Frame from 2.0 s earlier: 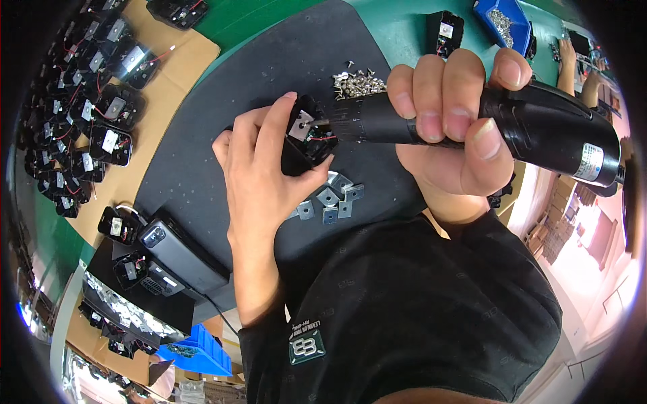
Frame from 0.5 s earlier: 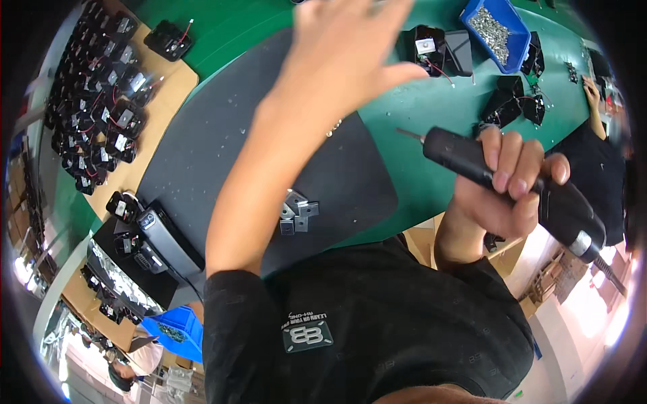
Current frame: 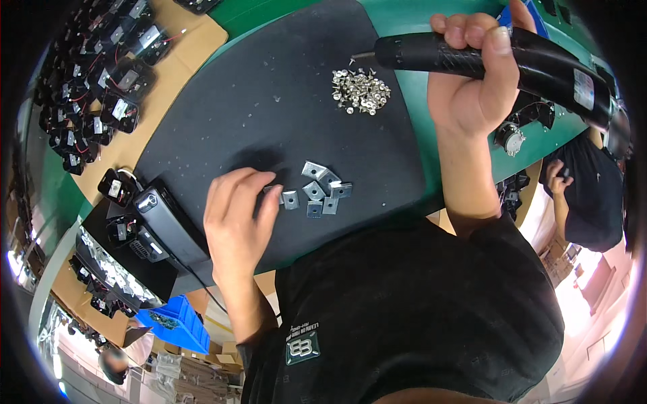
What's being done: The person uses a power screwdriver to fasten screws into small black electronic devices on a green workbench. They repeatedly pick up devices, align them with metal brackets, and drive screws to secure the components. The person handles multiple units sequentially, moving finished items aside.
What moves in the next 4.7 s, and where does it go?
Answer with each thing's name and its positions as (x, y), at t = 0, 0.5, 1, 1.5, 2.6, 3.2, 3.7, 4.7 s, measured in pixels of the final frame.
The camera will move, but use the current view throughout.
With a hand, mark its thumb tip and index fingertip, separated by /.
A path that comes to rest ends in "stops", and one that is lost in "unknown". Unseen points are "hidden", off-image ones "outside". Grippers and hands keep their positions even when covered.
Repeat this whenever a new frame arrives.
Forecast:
black power screwdriver: (495, 61) (516, 88) (542, 130) (549, 135) (529, 207) (526, 216) (514, 206) (468, 155)
black device housing with wires: hidden hidden outside outside (284, 137) (284, 137) (284, 137) (299, 141)
square metal bracket: hidden (312, 172) (294, 9) outside hidden hidden (283, 134) (297, 127)
left hand: (276, 191)/(270, 173) (303, 185)/(304, 167) (289, 18)/(275, 13) outside (360, 178)/(351, 149) (353, 175)/(347, 172) (352, 181)/(342, 171) (307, 159)/(295, 96)
right hand: (506, 41)/(519, 2) (559, 98)/(567, 50) (548, 175)/(577, 113) (554, 182)/(576, 133) (567, 269)/(601, 206) (553, 273)/(595, 212) (547, 266)/(585, 215) (448, 192)/(502, 110)

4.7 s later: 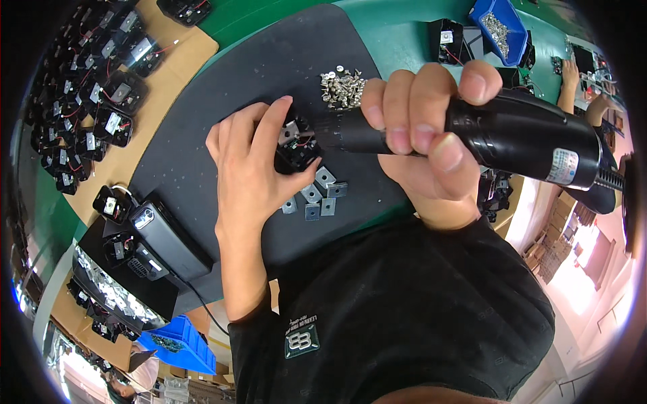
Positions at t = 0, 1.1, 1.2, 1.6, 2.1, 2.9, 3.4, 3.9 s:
black power screwdriver: (460, 129) (519, 158) (540, 176) (529, 129) (478, 52) (519, 99) (522, 97) (508, 107)
black device housing with wires: (294, 144) (316, 100) (373, 72) (416, 49) stops
black device housing with wires: (184, 9) (184, 9) (184, 9) (184, 9) (184, 9) (183, 10) (172, 15) (261, 132)
square metal bracket: (290, 131) (305, 91) (370, 57) (415, 45) stops
square metal bracket: hidden hidden hidden hidden (318, 184) (182, 3) (169, 13) (262, 125)
left hand: (302, 163)/(287, 101) (327, 123)/(318, 50) (373, 93)/(382, 22) (347, 92)/(352, 57) (315, 195)/(310, 179) (181, 4)/(162, 9) (173, 4)/outside (262, 130)/(246, 101)
right hand: (447, 166)/(484, 86) (555, 216)/(581, 174) (570, 235)/(593, 204) (554, 152)/(571, 119) (471, 38)/(481, 0) (544, 120)/(549, 77) (548, 129)/(547, 77) (544, 132)/(548, 70)

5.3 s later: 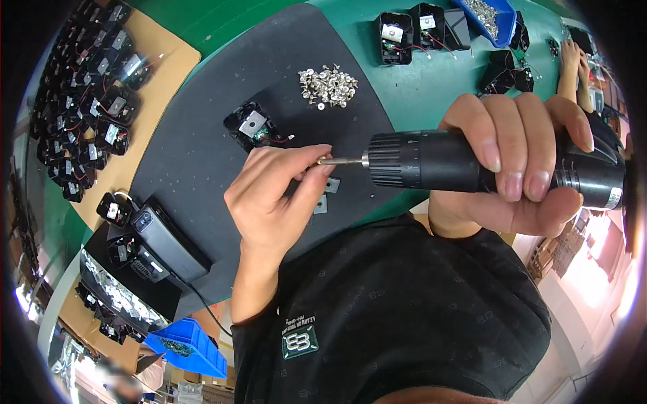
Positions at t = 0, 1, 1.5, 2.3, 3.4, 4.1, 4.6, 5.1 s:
black power screwdriver: (492, 162) (447, 117) (382, 82) (374, 77) (368, 91) (417, 100) (403, 110) (377, 130)
black device housing with wires: (252, 127) (252, 127) (269, 137) (268, 135) (265, 142) (262, 145) (269, 155) (272, 154)
square metal bracket: (252, 123) (252, 123) (264, 129) (264, 128) (267, 139) (265, 141) (273, 144) (276, 142)
left hand: (326, 164)/(319, 150) (283, 173)/(232, 96) (283, 165)/(258, 103) (286, 164)/(259, 103) (284, 166)/(260, 107) (261, 150)/(251, 118) (263, 149)/(262, 123) (272, 146)/(268, 124)
right hand: (570, 235)/(587, 153) (514, 168)/(524, 73) (423, 105)/(425, 13) (403, 83)/(408, 9) (433, 152)/(459, 16) (428, 161)/(453, 53) (413, 179)/(443, 61) (343, 188)/(348, 81)

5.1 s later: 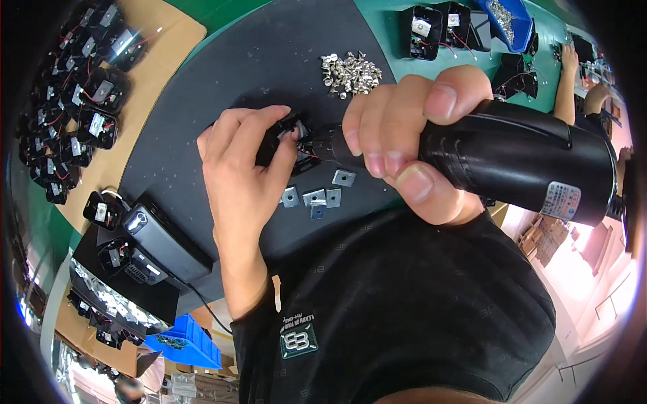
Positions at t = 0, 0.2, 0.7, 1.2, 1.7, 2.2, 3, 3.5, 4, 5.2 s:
black power screwdriver: (457, 151) (461, 160) (471, 173) (467, 196) (491, 177) (485, 178) (470, 168) (467, 145) (456, 131) (532, 186)
black device housing with wires: (288, 145) (290, 145) (295, 157) (296, 152) (298, 142) (298, 142) (298, 142) (299, 149) (303, 147) (324, 144)
square metal bracket: (293, 132) (294, 133) (295, 136) (297, 139) (296, 137) (296, 137) (296, 137) (293, 139) (299, 137) (323, 133)
left hand: (285, 136)/(283, 112) (285, 140)/(283, 113) (296, 183)/(300, 118) (305, 175)/(307, 109) (324, 188)/(309, 143) (326, 187)/(302, 170) (323, 179)/(297, 170) (297, 177)/(270, 120) (302, 173)/(277, 117) (321, 160)/(310, 98)
right hand: (401, 200)/(446, 97) (433, 216)/(495, 120) (441, 231)/(497, 139) (412, 240)/(474, 172) (544, 253)/(592, 177) (541, 256)/(590, 177) (528, 244)/(575, 165) (491, 206)/(538, 123) (470, 186)/(510, 89) (481, 219)/(537, 180)

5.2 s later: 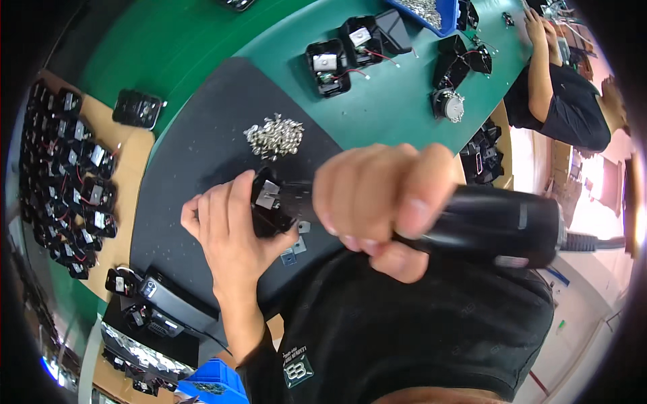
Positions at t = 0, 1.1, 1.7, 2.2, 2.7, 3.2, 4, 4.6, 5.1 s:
black power screwdriver: (430, 214) (426, 133) (420, 113) (449, 135) (456, 129) (441, 152) (434, 215) (408, 224) (340, 203)
black device housing with wires: (273, 203) (350, 75) stops
black device housing with wires: hidden hidden hidden (207, 15) (192, 41) (234, 196) (230, 202) (230, 202) (248, 193)
square metal bracket: (268, 195) (351, 70) stops
square metal bracket: hidden hidden (248, 192) (201, 11) (192, 33) (231, 191) (230, 193) (239, 186) (245, 180)
left hand: (278, 216)/(243, 172) (296, 253)/(280, 230) (248, 196)/(238, 191) (196, 17)/(180, 19) (180, 40)/(170, 26) (235, 200)/(213, 171) (278, 220)/(274, 216) (281, 237)/(230, 195) (262, 208)/(225, 163)
right hand: (374, 262)/(423, 212) (427, 145)/(462, 73) (427, 119)/(463, 46) (429, 191)/(464, 118) (466, 182)/(491, 113) (487, 185)/(512, 94) (501, 260)/(536, 183) (464, 283)/(509, 234) (331, 242)/(342, 150)

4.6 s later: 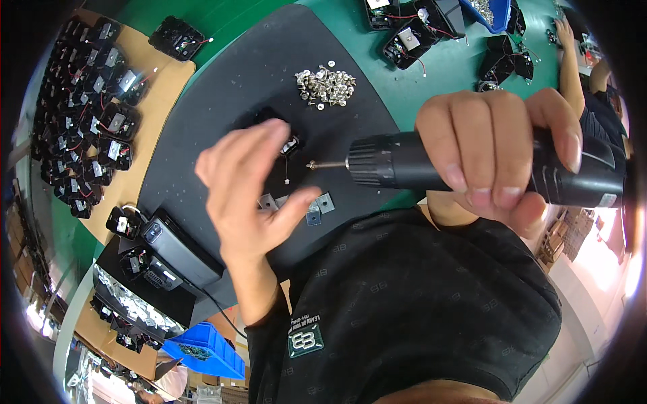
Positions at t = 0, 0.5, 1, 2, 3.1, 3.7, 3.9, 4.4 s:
black power screwdriver: (487, 165) (441, 114) (426, 111) (541, 154) (495, 86) (515, 97) (520, 100) (522, 96)
black device housing with wires: (276, 133) (288, 136) (288, 135) (355, 19) (368, 18) stops
black device housing with wires: (177, 38) (177, 38) (177, 38) (177, 38) (177, 38) (177, 38) (177, 38) (186, 56)
square metal bracket: (280, 126) (286, 124) (285, 124) (348, 12) (364, 14) stops
square metal bracket: hidden hidden hidden hidden (328, 174) (276, 94) (160, 27) (179, 48)
left hand: (317, 187)/(274, 127) (296, 159)/(270, 101) (302, 157)/(275, 98) (364, 47)/outside (320, 188)/(319, 165) (263, 102)/(251, 92) (159, 40)/(149, 49) (172, 61)/(159, 64)
right hand: (532, 238)/(581, 178) (415, 165)/(454, 59) (367, 154)/(411, 72) (543, 201)/(588, 162) (507, 119)/(551, 72) (507, 137)/(549, 92) (509, 141)/(551, 97) (512, 135)/(552, 92)

